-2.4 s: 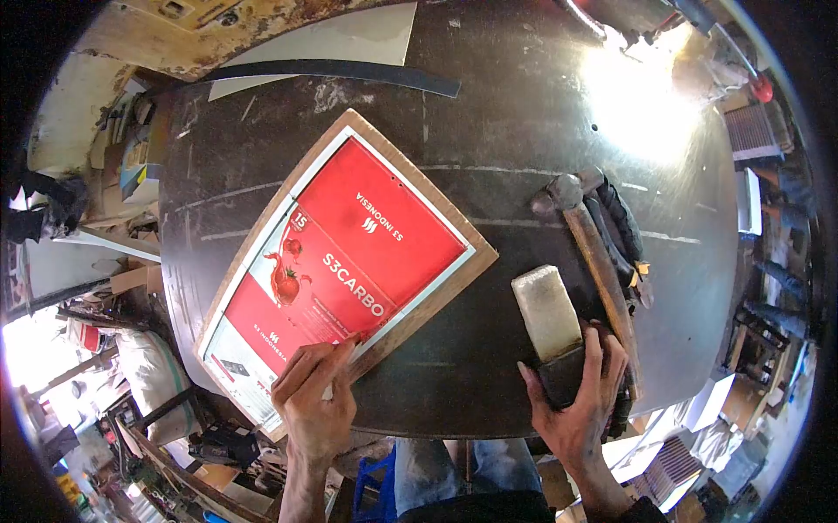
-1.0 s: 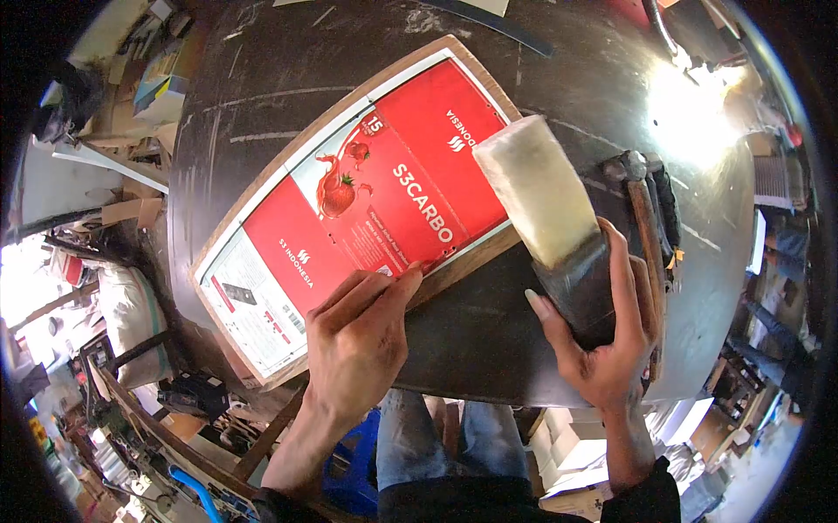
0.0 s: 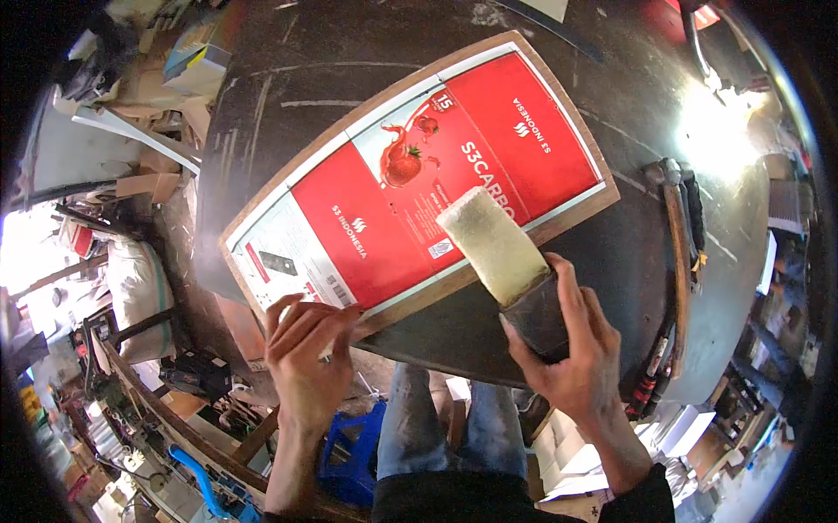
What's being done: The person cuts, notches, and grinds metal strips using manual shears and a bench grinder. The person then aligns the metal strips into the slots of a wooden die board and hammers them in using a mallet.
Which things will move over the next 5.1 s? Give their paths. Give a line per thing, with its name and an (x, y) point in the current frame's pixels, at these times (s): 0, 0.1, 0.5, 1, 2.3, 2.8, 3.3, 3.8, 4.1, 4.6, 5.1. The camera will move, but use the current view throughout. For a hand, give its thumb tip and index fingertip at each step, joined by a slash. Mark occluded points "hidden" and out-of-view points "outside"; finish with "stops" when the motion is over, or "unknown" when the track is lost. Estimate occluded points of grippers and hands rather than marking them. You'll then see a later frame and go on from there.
wooden die board with red printed sheet: (414, 187) (414, 187) (414, 187) (414, 187) (414, 187) (414, 187) (438, 197) (432, 192) (433, 193) (419, 212) (420, 221)
cream block mallet with black taped grip: (513, 276) (526, 251) (503, 257) (480, 286) (385, 362) (370, 361) (644, 362) (673, 459) (553, 456) (518, 450) (460, 207)
left hand: (347, 327)/(349, 296) (351, 321)/(359, 299) (375, 314)/(382, 298) (338, 361)/(332, 345) outside (277, 349)/(298, 344) (446, 390)/(438, 364) (453, 380)/(440, 358) (454, 383)/(439, 356) (412, 395)/(405, 376) (399, 386)/(388, 372)
right hand: (517, 330)/(560, 256) (529, 309)/(573, 232) (503, 317)/(547, 229) (475, 350)/(524, 272) (385, 411)/(406, 355) (376, 408)/(390, 351) (646, 442)/(717, 377) (753, 434)/(772, 448) outside/(620, 459) outside/(618, 418) (585, 149)/(519, 21)

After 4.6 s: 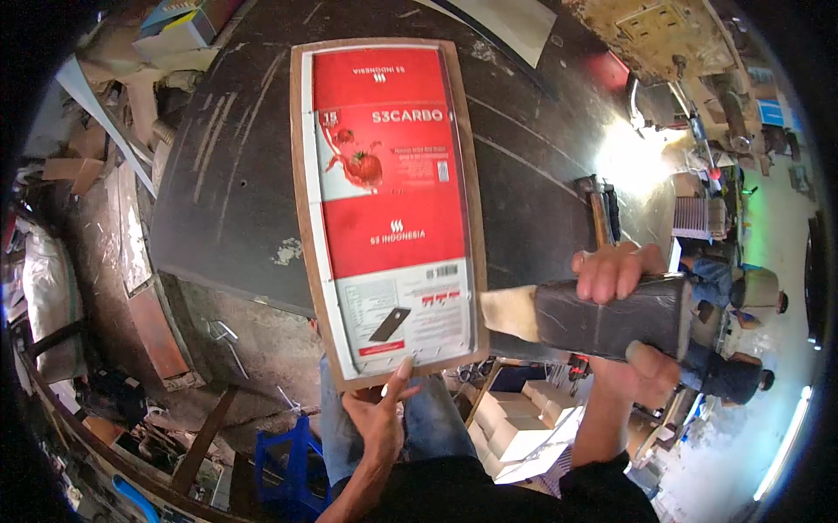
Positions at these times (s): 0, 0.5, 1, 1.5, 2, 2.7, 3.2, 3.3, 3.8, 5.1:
wooden die board with red printed sheet: (392, 205) (392, 213) (378, 240) (383, 205) (397, 173) (398, 173) (397, 172) (398, 173) (395, 189) (377, 236)
cream block mallet with black taped grip: (585, 316) (558, 173) (519, 65) (570, 92) (687, 192) (555, 330) (565, 336) (569, 329) (549, 353) (509, 62)
left hand: (404, 368)/(386, 356) (393, 361)/(370, 353) (367, 385)/(346, 378) (379, 357)/(367, 352) (393, 338)/(378, 333) (395, 338)/(363, 321) (396, 340)/(366, 325) (395, 338)/(384, 328) (398, 351)/(386, 343) (364, 391)/(345, 384)
right hand: (637, 361)/(631, 277) (632, 158)/(595, 102) (569, 27)/(529, 12) (748, 83)/(655, 2) (721, 192)/(659, 100) (588, 390)/(587, 303) (610, 437)/(614, 329) (631, 390)/(612, 296) (612, 424)/(598, 332) (586, 15)/(535, 3)

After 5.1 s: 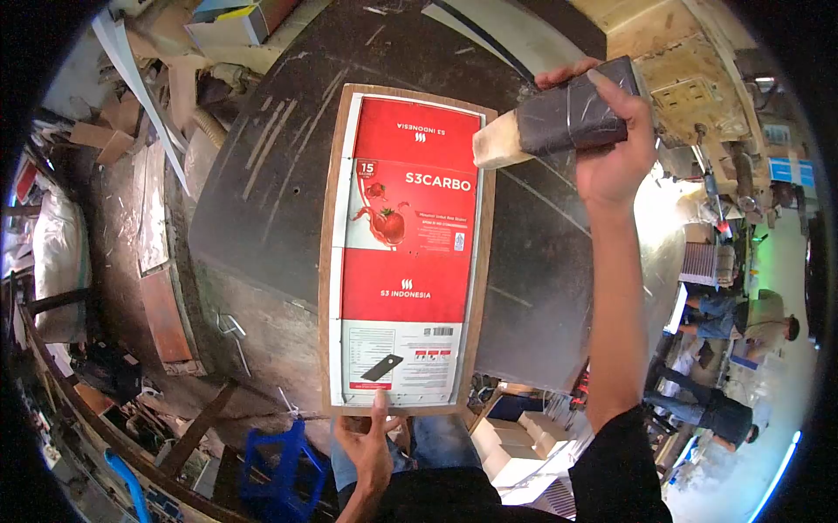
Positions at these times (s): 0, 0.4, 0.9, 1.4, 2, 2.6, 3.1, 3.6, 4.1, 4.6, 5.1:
wooden die board with red printed sheet: (409, 255) (422, 214) (436, 201) (438, 206) (438, 205) (429, 218) (412, 252) (407, 252) (355, 247) (333, 234) (382, 213)
cream block mallet with black taped grip: (555, 120) (565, 169) (702, 347) (633, 345) (582, 352) (574, 314) (547, 144) (534, 69) (646, 291) (632, 307) (632, 307)
left hand: (381, 398)/(362, 389) (414, 365)/(387, 352) (435, 351)/(416, 343) (434, 352)/(416, 346) (432, 349)/(417, 340) (424, 361)/(404, 349) (393, 392)/(358, 383) (394, 395)/(371, 385) (219, 339)/(216, 338) (222, 250)/(201, 245) (464, 328)/(449, 262)
right hand: (624, 87)/(583, 69) (609, 144)/(581, 107) (670, 321)/(644, 240) (668, 371)/(647, 307) (619, 412)/(611, 334) (597, 350)/(596, 284) (537, 120)/(525, 103) (530, 26)/(520, 32) (636, 282)/(648, 277) (560, 339)/(569, 338) (542, 339)/(554, 343)

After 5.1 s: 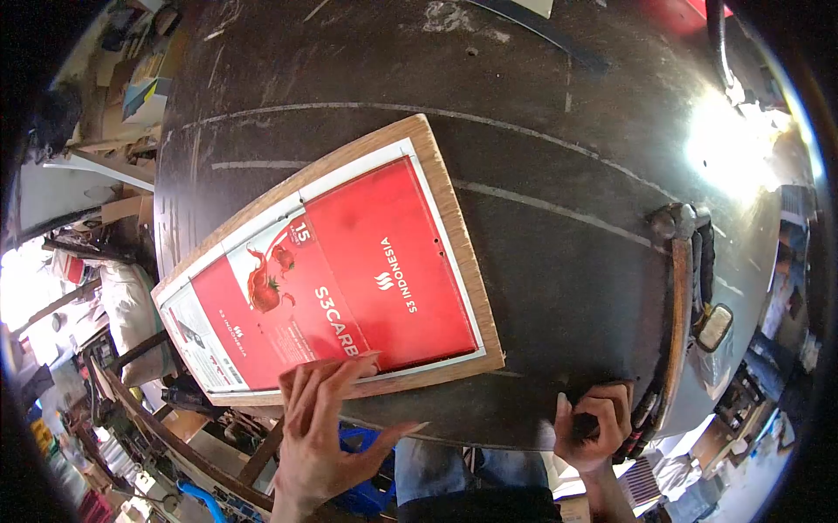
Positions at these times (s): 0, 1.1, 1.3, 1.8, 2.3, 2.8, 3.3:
wooden die board with red printed sheet: (295, 285) (295, 285) (295, 285) (295, 285) (282, 302) (320, 284) (357, 251)
left hand: (410, 425)/(368, 353) (460, 361)/(468, 318) (467, 362)/(471, 328) (450, 469)/(431, 461) (392, 453)/(344, 427) (296, 424)/(261, 386) (300, 388)/(244, 361)
right hand: (565, 399)/(579, 409) (562, 402)/(574, 416) (561, 401)/(574, 416) (560, 400)/(573, 413) (464, 379)/(447, 332) (430, 453)/(434, 417) (710, 308)/(717, 269)

